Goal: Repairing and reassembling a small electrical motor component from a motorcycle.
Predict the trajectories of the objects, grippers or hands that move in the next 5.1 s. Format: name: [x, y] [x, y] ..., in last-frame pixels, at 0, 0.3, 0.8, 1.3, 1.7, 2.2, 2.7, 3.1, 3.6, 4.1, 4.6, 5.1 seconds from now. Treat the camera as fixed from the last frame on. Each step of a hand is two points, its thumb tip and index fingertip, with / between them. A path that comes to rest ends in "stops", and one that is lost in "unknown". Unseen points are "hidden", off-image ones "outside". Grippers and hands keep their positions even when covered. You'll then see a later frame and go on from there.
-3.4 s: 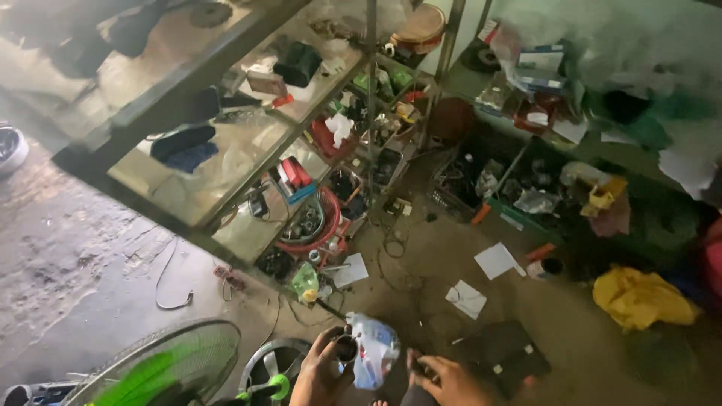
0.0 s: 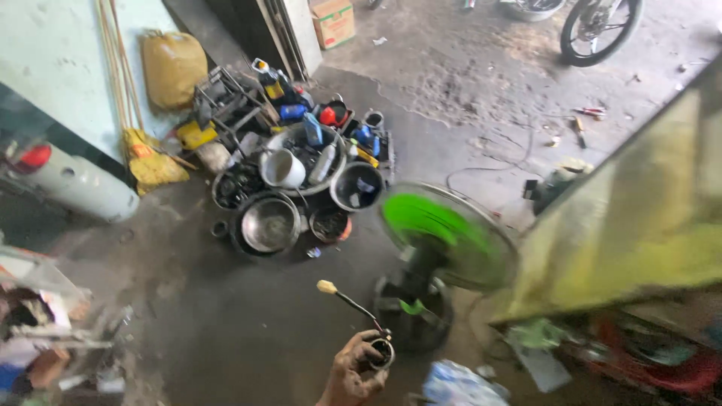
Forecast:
round metal motor housing with cable and yellow connector: [379, 353] [262, 271] [293, 202] [326, 146] [360, 68] [430, 14] outside outside outside outside outside outside
thin pale wire: hidden [289, 314] [296, 205] [347, 98] [399, 79] [491, 53] outside outside outside outside outside outside
left hand: [387, 372]/[381, 360] [267, 281]/[264, 279] [291, 208]/[295, 203] [326, 149]/[326, 148] [362, 76]/[360, 70] [431, 22]/[431, 15] outside outside outside outside outside outside
right hand: outside/[482, 403] [318, 332]/[315, 326] [302, 219]/[295, 218] [351, 113]/[347, 115] [461, 64]/[460, 64] [582, 76]/[587, 76] outside outside outside outside outside outside

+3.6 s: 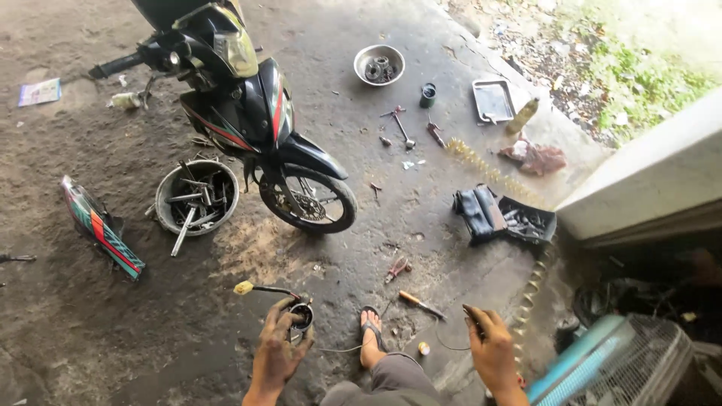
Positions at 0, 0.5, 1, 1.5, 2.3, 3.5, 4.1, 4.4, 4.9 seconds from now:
round metal motor housing with cable and yellow connector: [299, 317] [283, 257] [323, 166] [384, 84] [389, 49] [386, 140] [391, 133] stops
thin pale wire: [389, 352] [387, 256] [369, 174] [420, 92] [411, 49] [387, 125] stops
left hand: [311, 332]/[304, 321] [293, 268]/[286, 261] [326, 179]/[323, 166] [390, 92]/[386, 81] [394, 53]/[387, 48] [391, 144]/[385, 140] [394, 139]/[388, 136] stops
right hand: [470, 319]/[470, 306] [440, 209]/[447, 202] [404, 154]/[407, 144] [451, 85]/[452, 76] [424, 48]/[418, 50] [399, 133]/[396, 132] [401, 131]/[400, 129] stops

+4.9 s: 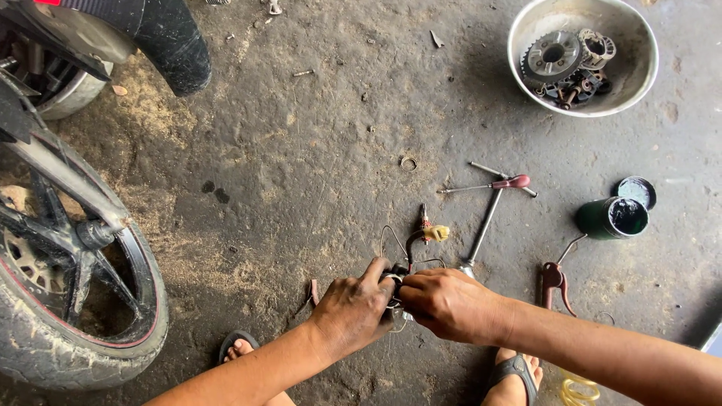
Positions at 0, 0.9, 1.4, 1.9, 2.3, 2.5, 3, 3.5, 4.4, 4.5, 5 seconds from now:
round metal motor housing with cable and yellow connector: [394, 288] [402, 292] [401, 295] [397, 264] [384, 260] [369, 263] [351, 287] [368, 289] [375, 294] [373, 294] [375, 288]
thin pale wire: [398, 244] [406, 243] [407, 245] [447, 236] [416, 212] [396, 211] [373, 244] [363, 229] [367, 244] [365, 245] [373, 236]
left hand: [387, 317]/[382, 292] [392, 316]/[386, 297] [394, 321]/[391, 299] [392, 292]/[387, 265] [381, 293]/[372, 262] [366, 304]/[353, 269] [354, 320]/[345, 288] [366, 320]/[354, 295] [372, 332]/[362, 303] [371, 333]/[362, 304] [370, 325]/[360, 295]
right hand: [414, 316]/[415, 305] [415, 314]/[417, 309] [416, 321]/[418, 312] [418, 287]/[419, 277] [411, 286]/[413, 275] [399, 291]/[395, 279] [398, 319]/[405, 311] [404, 328]/[405, 314] [400, 332]/[399, 321] [399, 333]/[397, 323] [401, 323]/[404, 313]

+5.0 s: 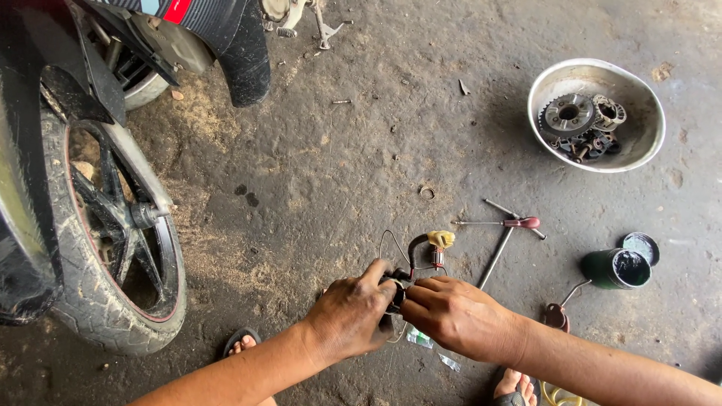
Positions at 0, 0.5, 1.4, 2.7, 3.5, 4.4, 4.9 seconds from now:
thin pale wire: [398, 246] [399, 245] [416, 264] [408, 261] [409, 261] [403, 255] [427, 273]
left hand: [386, 326]/[380, 298] [385, 322]/[380, 295] [391, 309]/[388, 277] [400, 332]/[390, 309] [400, 331]/[390, 305] [394, 313]/[386, 296] [395, 318]/[384, 300]
right hand: [416, 326]/[420, 317] [419, 327]/[421, 316] [430, 328]/[410, 303] [428, 336]/[436, 329] [426, 334]/[425, 322] [432, 330]/[433, 319] [433, 331]/[432, 320]

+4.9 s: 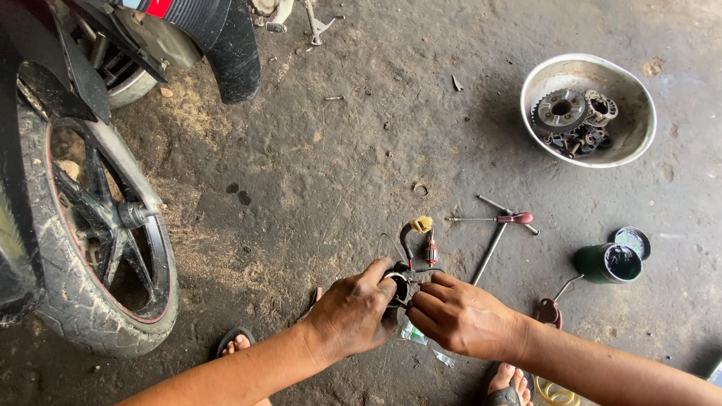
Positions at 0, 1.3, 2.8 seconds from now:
round metal motor housing with cable and yellow connector: [397, 288] [397, 286] [459, 294]
thin pale wire: [420, 270] [395, 248] [480, 269]
left hand: [388, 315]/[377, 298] [394, 304]/[388, 276] [486, 318]/[458, 265]
right hand: [426, 328]/[425, 317] [427, 325]/[417, 308] [477, 302]/[458, 289]

